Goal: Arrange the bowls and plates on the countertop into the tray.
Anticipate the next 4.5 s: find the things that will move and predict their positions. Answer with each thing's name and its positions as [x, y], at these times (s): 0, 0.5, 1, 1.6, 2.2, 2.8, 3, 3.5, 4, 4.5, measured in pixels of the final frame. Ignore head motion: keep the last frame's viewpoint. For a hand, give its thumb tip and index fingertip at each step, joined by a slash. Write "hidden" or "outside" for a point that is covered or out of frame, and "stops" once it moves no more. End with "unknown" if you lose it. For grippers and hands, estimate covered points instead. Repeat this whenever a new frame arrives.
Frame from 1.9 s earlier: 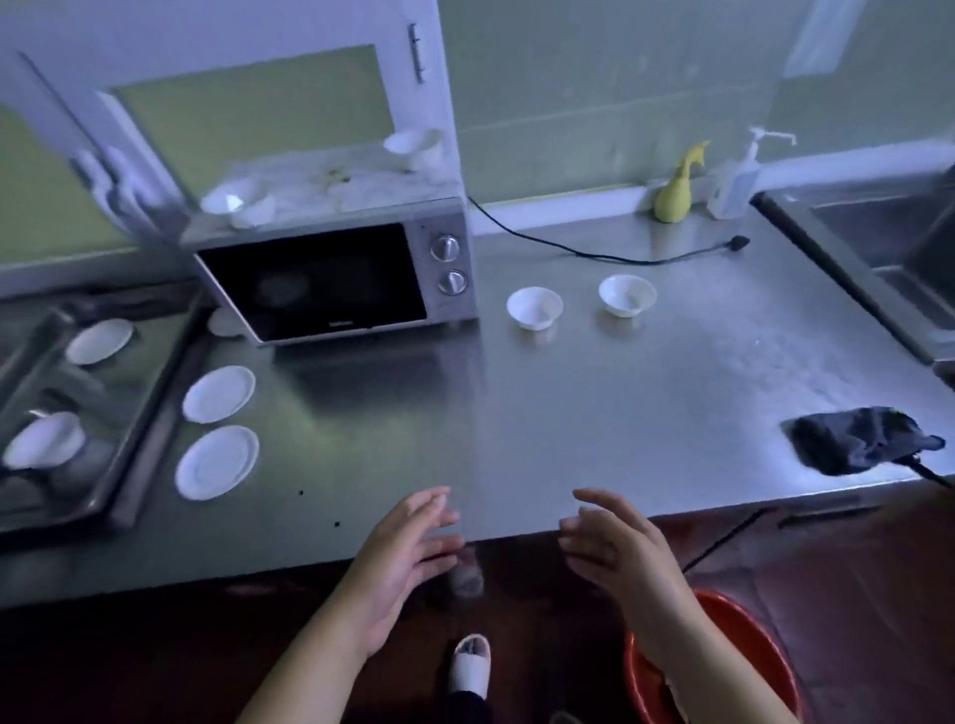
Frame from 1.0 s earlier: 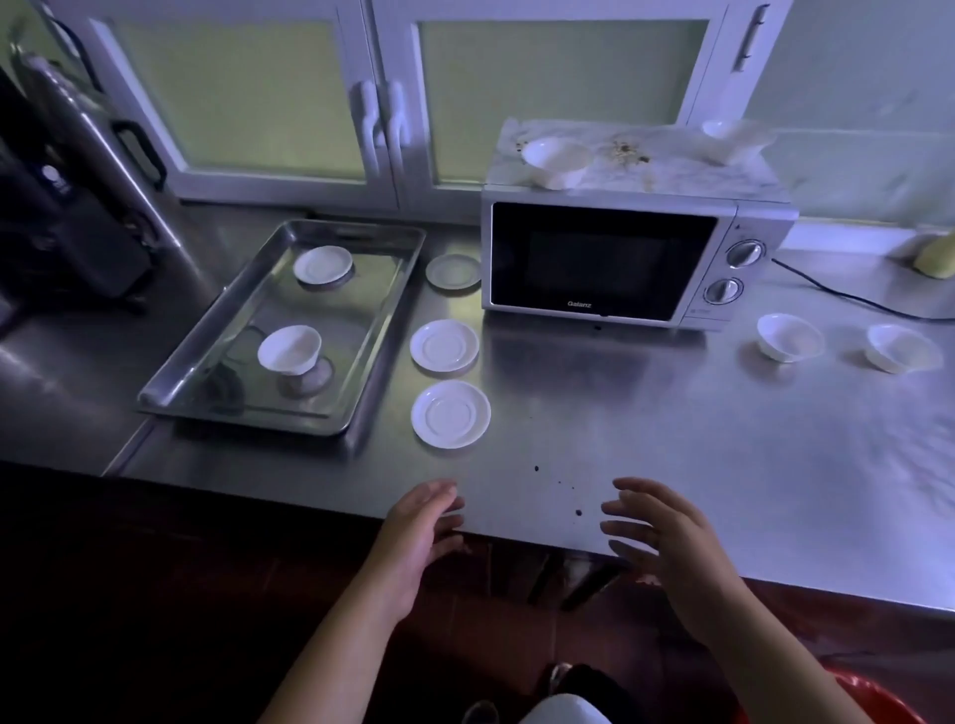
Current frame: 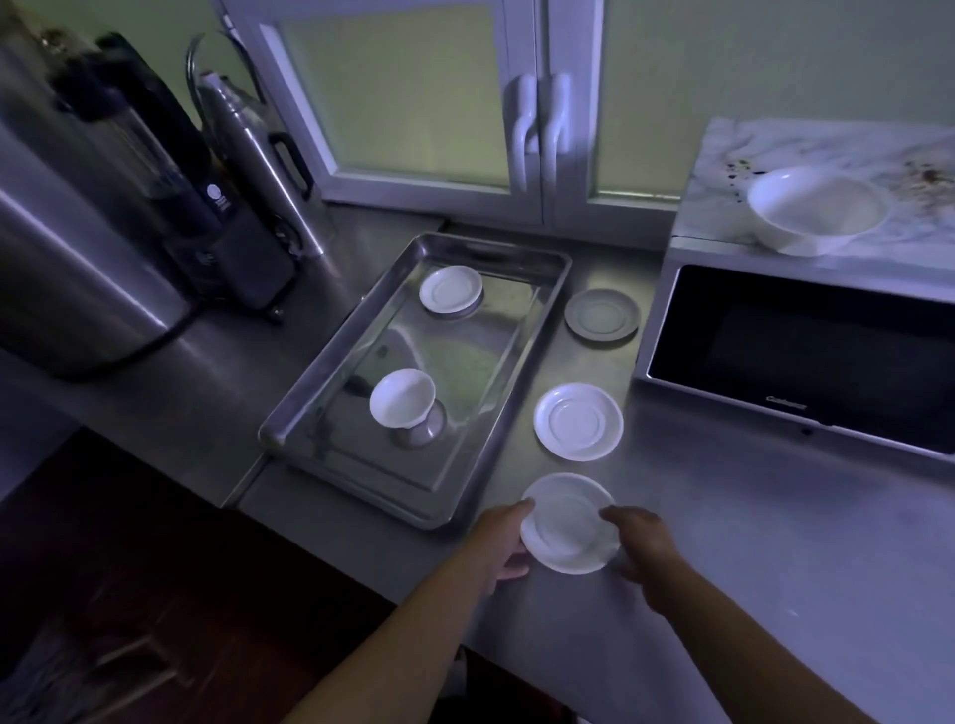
white saucer: [569, 522] [501, 464] [463, 466] [489, 418] [504, 419] [442, 379] [435, 396] [441, 452] [433, 456] [415, 462]
white saucer: [451, 288] [451, 288] [451, 288] [451, 288] [450, 295] [430, 379] [428, 395] hidden hidden hidden
small white bowl: [403, 399] [403, 399] [389, 394] [380, 376] [380, 376] [380, 376] [380, 376] [394, 388] [364, 406] [330, 415]
left hand: [532, 498]/[536, 509] [430, 437]/[444, 434] [352, 392]/[356, 381] [420, 300]/[420, 305] [418, 295]/[421, 281] [370, 352]/[390, 333] [366, 370]/[391, 356] [369, 379]/[372, 366] [327, 405]/[352, 381] [303, 412]/[320, 389]
right hand: [603, 512]/[605, 514] [528, 491]/[528, 470] [460, 483]/[466, 471] [487, 430]/[493, 414] [503, 427]/[511, 416] [465, 385]/[471, 369] [465, 392]/[452, 375] [456, 453]/[449, 438] [451, 421]/[446, 415] [433, 414]/[436, 407]

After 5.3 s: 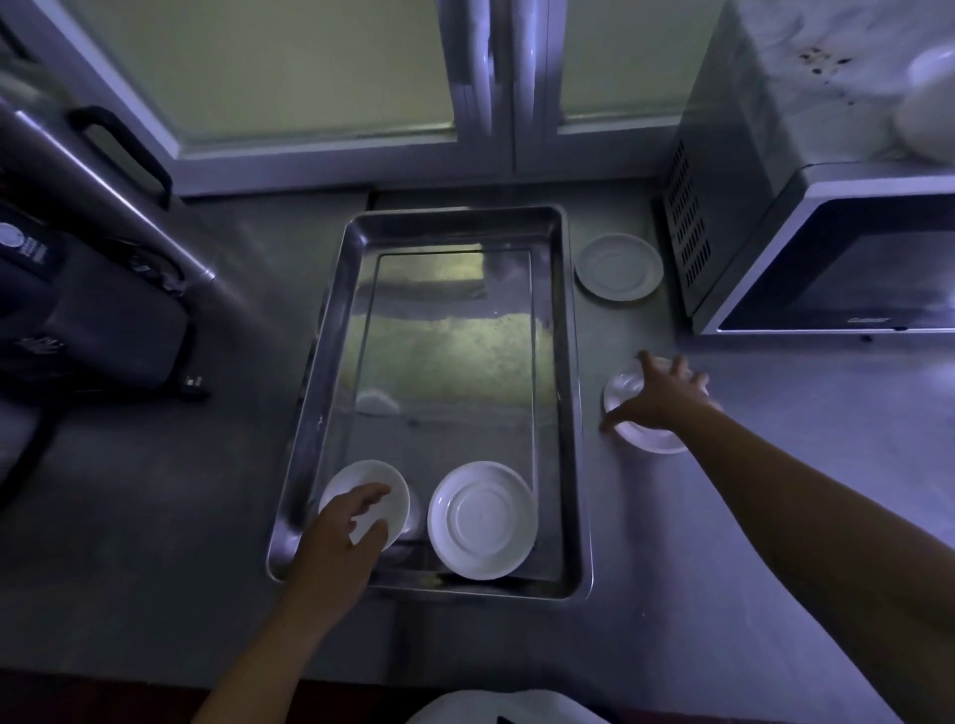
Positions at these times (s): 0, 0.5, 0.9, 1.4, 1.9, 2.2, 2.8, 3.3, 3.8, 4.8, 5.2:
white saucer: [652, 408] [490, 507] [481, 520] [481, 524] [481, 524] [481, 524] hidden hidden hidden hidden hidden
white saucer: [619, 267] [619, 267] [619, 267] [619, 267] [620, 270] [625, 281] [480, 510] [476, 501] [485, 503] stops
left hand: [381, 521]/[391, 490] [356, 497]/[364, 468] [332, 506]/[342, 477] [378, 476]/[387, 459] [387, 496]/[398, 479] [357, 491]/[362, 471] [339, 534]/[337, 486] [323, 556]/[327, 507] [333, 567]/[341, 516] outside outside
right hand: [600, 427]/[638, 349] [444, 562]/[459, 443] [426, 560]/[458, 457] [600, 343]/[593, 347] [591, 307]/[606, 292] [629, 321]/[630, 326] [524, 523]/[523, 527] [431, 555]/[471, 470] [414, 548]/[466, 465] outside outside

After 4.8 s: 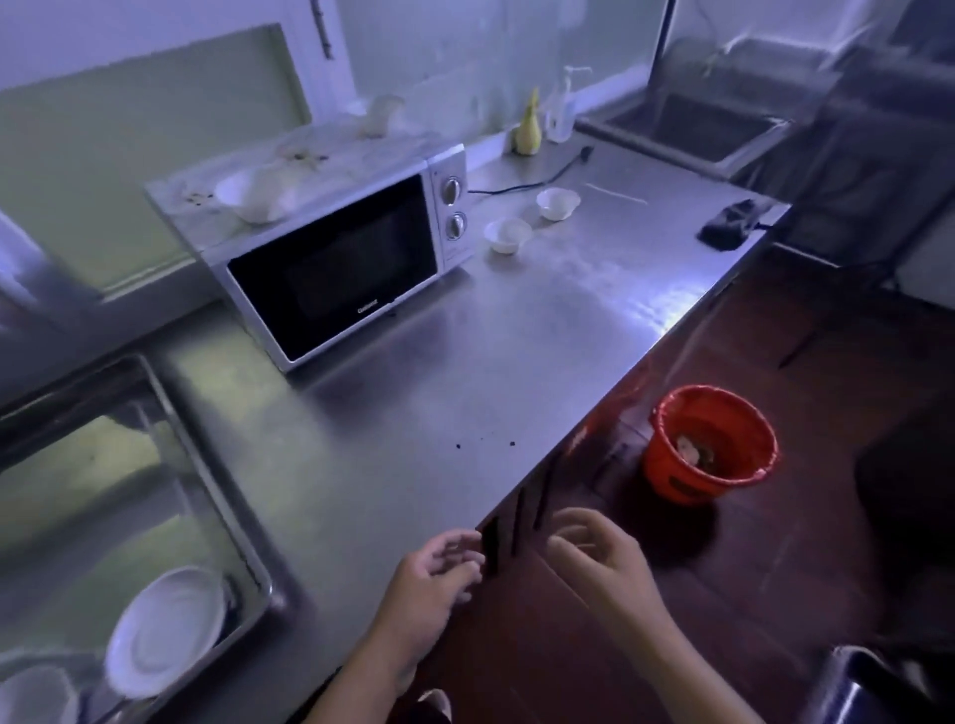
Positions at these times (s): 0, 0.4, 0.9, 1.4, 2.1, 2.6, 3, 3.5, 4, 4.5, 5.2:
small white bowl: [507, 236] [507, 236] [507, 236] [507, 236] [520, 243] [526, 285] [495, 396] [377, 663] outside [28, 694] hidden
small white bowl: [558, 203] [558, 203] [558, 203] [558, 203] [571, 203] [570, 256] [534, 329] [403, 498] [129, 607] [85, 593] [0, 717]
left hand: [475, 579]/[481, 550] [543, 430]/[550, 412] [567, 289]/[568, 278] [524, 238]/[513, 241] [521, 246]/[508, 245] [529, 295]/[515, 284] [503, 423]/[481, 405] outside outside outside outside
right hand: [548, 550]/[548, 530] [653, 398]/[653, 382] [655, 271]/[655, 260] [601, 218]/[599, 217] [586, 211]/[585, 204] [591, 257]/[585, 258] [554, 320]/[546, 313] [426, 473]/[411, 471] [173, 574]/[155, 564] [134, 570]/[123, 560] [75, 673]/[62, 660]

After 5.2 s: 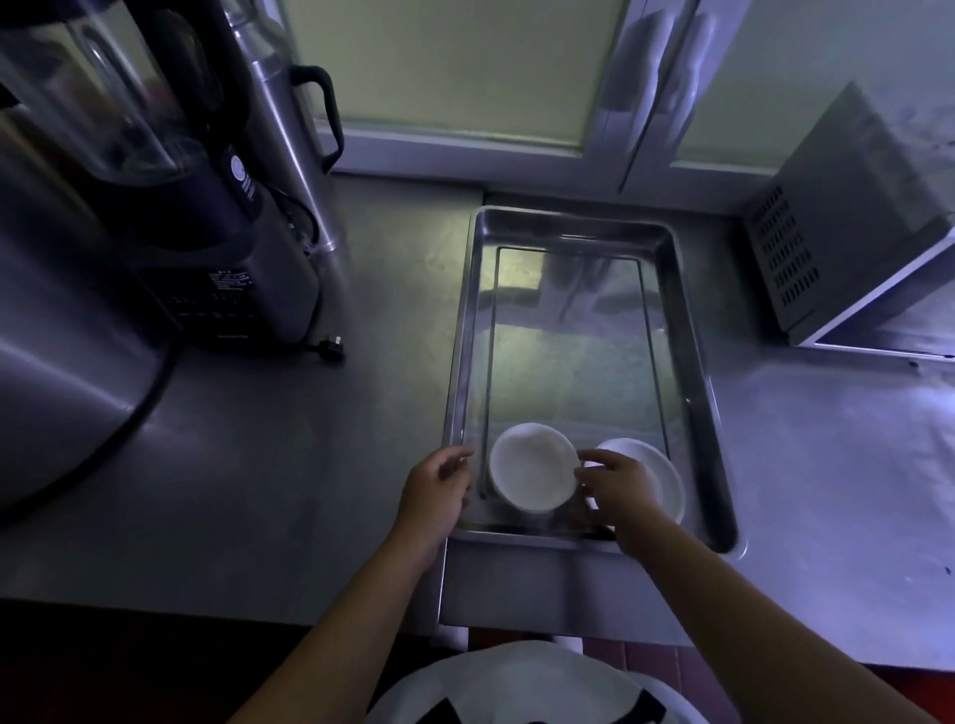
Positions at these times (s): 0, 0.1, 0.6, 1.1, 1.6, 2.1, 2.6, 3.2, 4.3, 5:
left hand: [462, 466]/[472, 449] [464, 467]/[473, 449] [486, 463]/[490, 440] [491, 484]/[503, 461] [482, 443]/[491, 454] [489, 439]/[495, 455] [552, 454]/[558, 446] [884, 640]/[899, 636] outside outside
right hand: [580, 479]/[570, 460] [579, 479]/[575, 460] [575, 465]/[563, 451] [573, 454]/[557, 444] [612, 438]/[580, 451] [591, 445]/[568, 458] [691, 513]/[668, 508] outside outside outside

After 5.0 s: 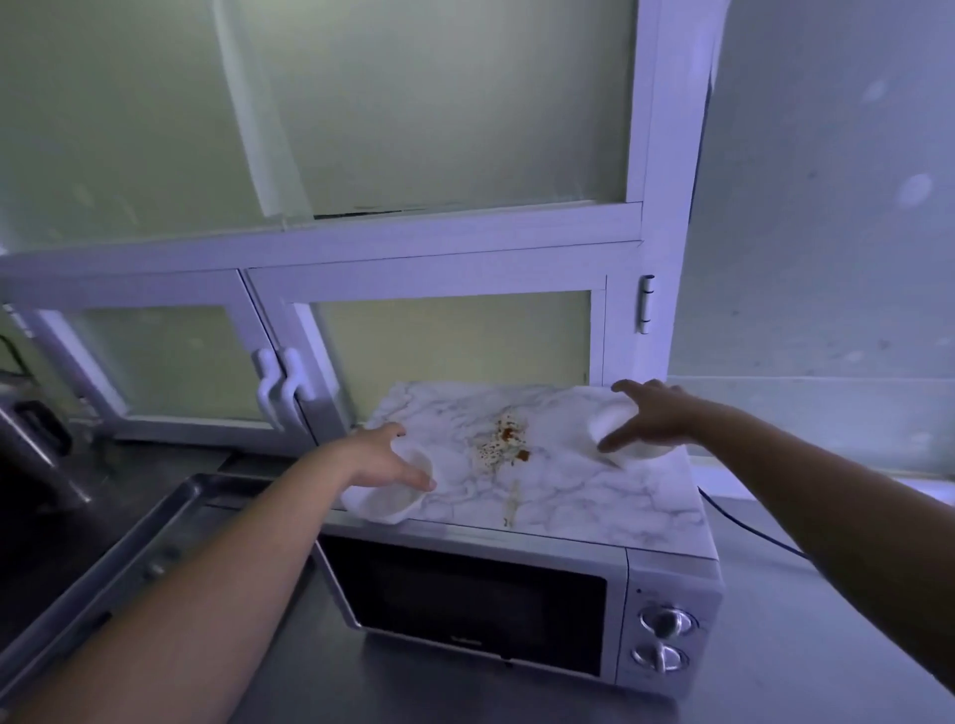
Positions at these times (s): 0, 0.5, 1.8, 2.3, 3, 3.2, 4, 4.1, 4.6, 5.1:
small white bowl: [388, 487] [388, 485] outside outside outside outside outside outside hidden hidden
small white bowl: [630, 430] [622, 432] outside outside outside outside outside outside outside outside
left hand: [440, 484]/[407, 427] [436, 500]/[412, 431] outside outside outside/[6, 718] outside/[13, 708] outside outside outside outside
right hand: [600, 447]/[612, 385] [585, 456]/[582, 397] outside outside outside outside outside outside outside outside

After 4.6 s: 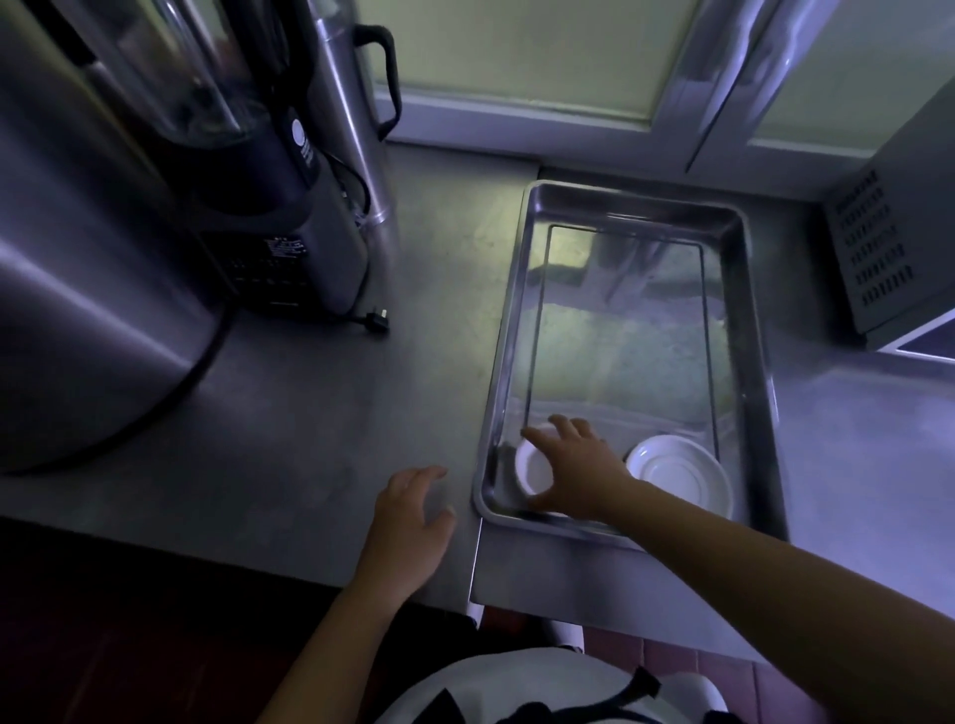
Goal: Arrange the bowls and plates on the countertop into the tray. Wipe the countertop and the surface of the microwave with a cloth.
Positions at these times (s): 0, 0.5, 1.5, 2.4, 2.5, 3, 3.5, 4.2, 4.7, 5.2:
left hand: [445, 511]/[446, 472] [512, 480]/[505, 444] [544, 466]/[553, 421] outside outside outside outside outside outside outside
right hand: [524, 500]/[525, 423] [516, 495]/[555, 417] [588, 489]/[617, 434] outside outside outside outside outside outside outside

